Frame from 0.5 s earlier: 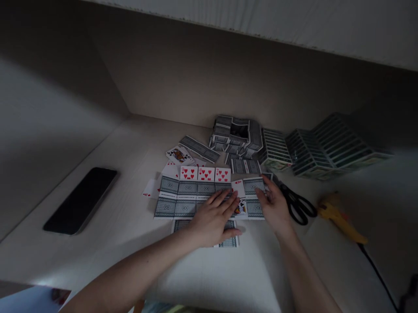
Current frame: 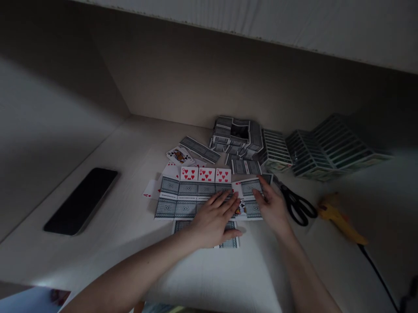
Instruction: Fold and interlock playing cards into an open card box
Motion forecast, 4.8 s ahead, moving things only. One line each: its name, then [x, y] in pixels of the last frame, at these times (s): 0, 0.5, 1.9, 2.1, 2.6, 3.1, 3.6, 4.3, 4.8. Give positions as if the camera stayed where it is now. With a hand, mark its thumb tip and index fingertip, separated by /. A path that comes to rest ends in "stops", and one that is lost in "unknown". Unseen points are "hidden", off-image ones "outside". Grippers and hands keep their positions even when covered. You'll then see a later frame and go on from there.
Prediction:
large interlocked playing card sheet: [196, 202] [195, 202] [196, 201] [196, 201] [196, 201] [196, 201] [196, 202] [196, 202] [204, 222]
short folded card panel: [252, 199] [249, 200] [241, 201] [240, 199] [236, 200] [233, 201] [241, 207] [241, 207] [240, 248]
long folded card strip: [200, 150] [200, 150] [200, 150] [200, 150] [200, 150] [200, 150] [200, 150] [200, 151] [222, 145]
left hand: [242, 235]/[242, 202] [235, 219]/[234, 197] [233, 220]/[231, 193] unknown
right hand: [254, 191]/[257, 176] [252, 191]/[254, 177] [242, 194]/[245, 178] [241, 195]/[244, 177] [238, 198]/[238, 176] [235, 198]/[234, 175] [235, 174]/[239, 168] [209, 159]/[212, 156] [230, 156]/[228, 158]

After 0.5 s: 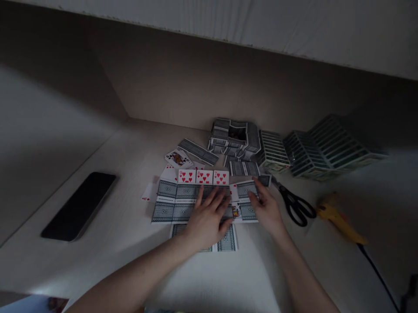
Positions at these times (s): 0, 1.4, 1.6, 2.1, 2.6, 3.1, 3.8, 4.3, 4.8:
large interlocked playing card sheet: [194, 204] [195, 204] [195, 204] [195, 204] [195, 204] [194, 205] [195, 205] [203, 225] [201, 216]
short folded card panel: [248, 202] [240, 203] [239, 201] [235, 202] [232, 203] [240, 209] [240, 209] [240, 250] [229, 257]
long folded card strip: [198, 152] [198, 152] [198, 152] [198, 152] [198, 152] [198, 152] [198, 153] [220, 147] [258, 178]
right hand: [250, 192]/[252, 179] [241, 196]/[243, 179] [240, 196]/[242, 179] [237, 200]/[236, 178] [234, 200]/[233, 177] [234, 176]/[238, 170] [207, 162]/[211, 158] [228, 158]/[226, 160] [259, 185]/[254, 180]

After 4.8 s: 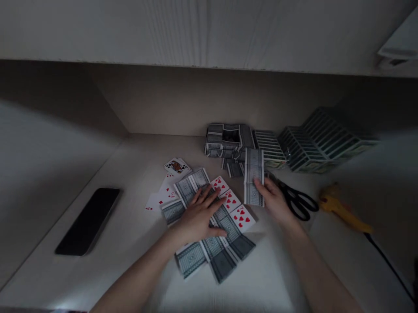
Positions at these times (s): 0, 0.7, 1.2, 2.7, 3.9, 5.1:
long folded card strip: [254, 177] [248, 188] [245, 189] [248, 197] [248, 197] [244, 197]
left hand: [226, 236]/[226, 202] [222, 201]/[205, 171] [223, 203]/[211, 173] unknown
right hand: [256, 184]/[251, 180] [250, 191]/[248, 186] [249, 192]/[249, 186] [252, 192]/[251, 192] [252, 191]/[251, 191] [248, 192]/[247, 190]

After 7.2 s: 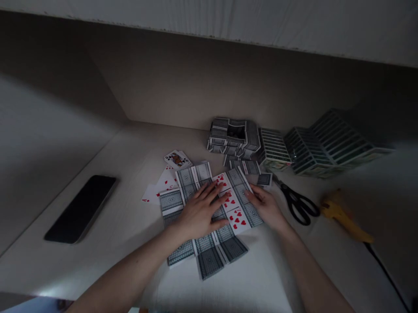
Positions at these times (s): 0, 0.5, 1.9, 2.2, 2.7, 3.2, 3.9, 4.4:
right hand: [246, 192]/[241, 186] [246, 193]/[240, 185] [246, 196]/[240, 184] [245, 196]/[239, 183] [244, 196]/[239, 185] [244, 196]/[239, 186] [244, 190]/[243, 173] [245, 189]/[243, 173]

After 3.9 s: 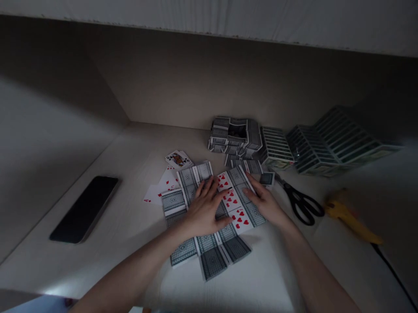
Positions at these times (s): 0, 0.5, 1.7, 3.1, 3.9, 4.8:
short folded card panel: [225, 256] [225, 256] [224, 256] hidden [221, 258] [218, 262]
long folded card strip: [246, 196] [247, 196] [245, 197] [244, 201] [234, 203] [235, 208]
right hand: [246, 190]/[245, 173] [247, 189]/[244, 173] [245, 191]/[243, 174] [242, 199]/[244, 177] [234, 203]/[238, 178] [234, 205]/[234, 183]

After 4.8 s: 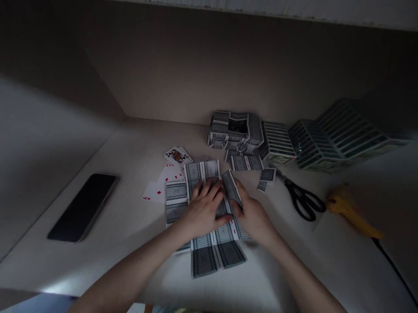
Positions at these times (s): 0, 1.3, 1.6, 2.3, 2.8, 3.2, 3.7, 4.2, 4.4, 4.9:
left hand: [232, 219]/[227, 193] [232, 234]/[225, 191] unknown

